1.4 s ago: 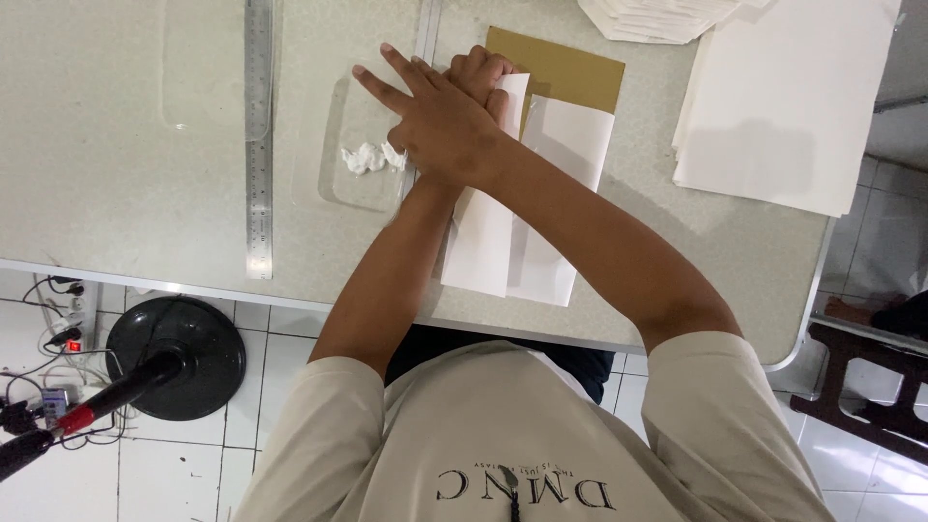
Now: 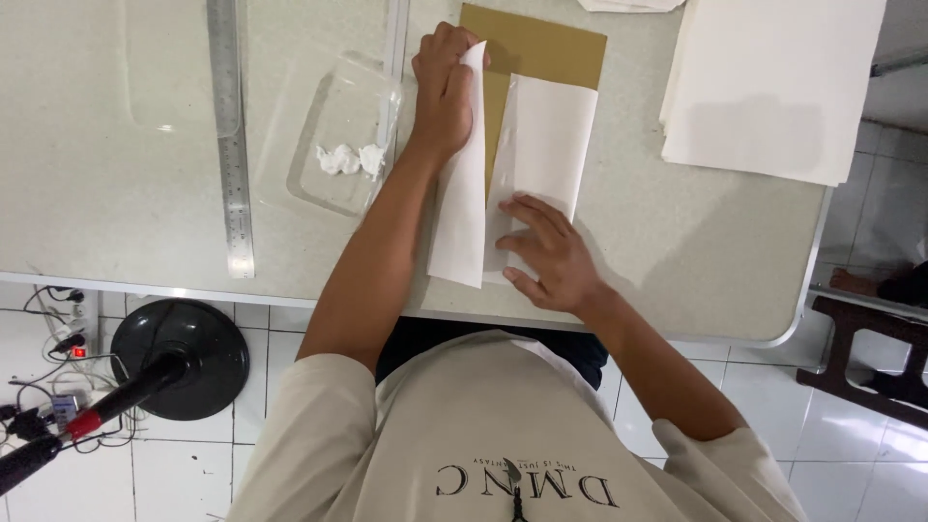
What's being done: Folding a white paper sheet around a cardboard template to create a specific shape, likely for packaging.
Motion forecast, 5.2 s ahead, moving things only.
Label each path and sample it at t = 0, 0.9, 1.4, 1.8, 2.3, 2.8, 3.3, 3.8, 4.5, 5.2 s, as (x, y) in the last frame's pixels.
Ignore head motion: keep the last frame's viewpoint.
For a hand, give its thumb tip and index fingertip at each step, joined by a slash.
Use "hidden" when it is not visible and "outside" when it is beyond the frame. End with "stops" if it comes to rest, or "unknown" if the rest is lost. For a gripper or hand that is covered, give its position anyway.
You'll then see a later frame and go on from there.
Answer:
right hand: (505, 267)/(499, 247) (486, 291)/(476, 272) (489, 291)/(477, 274) (487, 301)/(479, 288) (494, 285)/(480, 271) (494, 276)/(483, 251) (483, 295)/(475, 266) (510, 222)/(502, 191) (509, 197)/(503, 160) (496, 195)/(493, 150)

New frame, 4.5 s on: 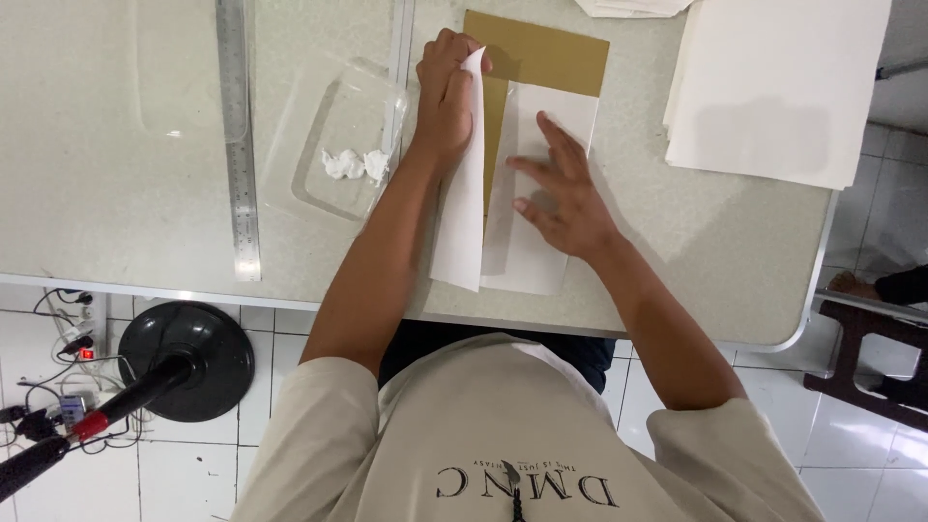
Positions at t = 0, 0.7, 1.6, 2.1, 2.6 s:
left hand: (460, 80)/(484, 77) (459, 76)/(484, 75) (459, 79)/(485, 78) (464, 82)/(488, 74) (482, 86)/(505, 64)
right hand: (513, 202)/(507, 164) (500, 199)/(497, 154) (508, 132)/(509, 98) (557, 135)/(580, 80) (549, 131)/(556, 72)

